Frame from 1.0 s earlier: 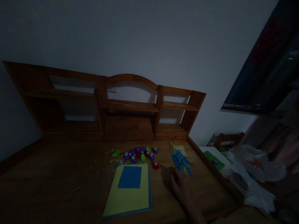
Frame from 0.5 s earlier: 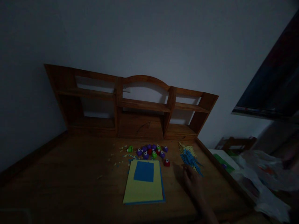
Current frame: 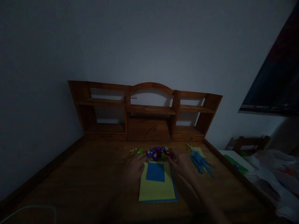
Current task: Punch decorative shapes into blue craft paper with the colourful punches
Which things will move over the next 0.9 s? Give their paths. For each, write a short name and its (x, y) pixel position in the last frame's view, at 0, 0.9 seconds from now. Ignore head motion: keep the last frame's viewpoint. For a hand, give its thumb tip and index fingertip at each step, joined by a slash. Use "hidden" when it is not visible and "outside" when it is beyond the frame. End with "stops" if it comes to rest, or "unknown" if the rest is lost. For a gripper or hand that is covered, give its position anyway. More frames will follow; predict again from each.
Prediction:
left hand: (144, 165)/(149, 164) (139, 154)/(140, 151)
right hand: (169, 158)/(168, 154) (160, 174)/(155, 163)

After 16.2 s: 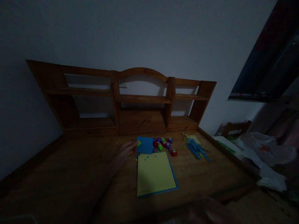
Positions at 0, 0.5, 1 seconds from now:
small blue paper square: (145, 145) (146, 149) (154, 148)
green craft punch: (139, 143) (138, 144) (146, 144)
left hand: (137, 143)/(140, 145) (138, 142)/(139, 148) (144, 144)/(147, 142)

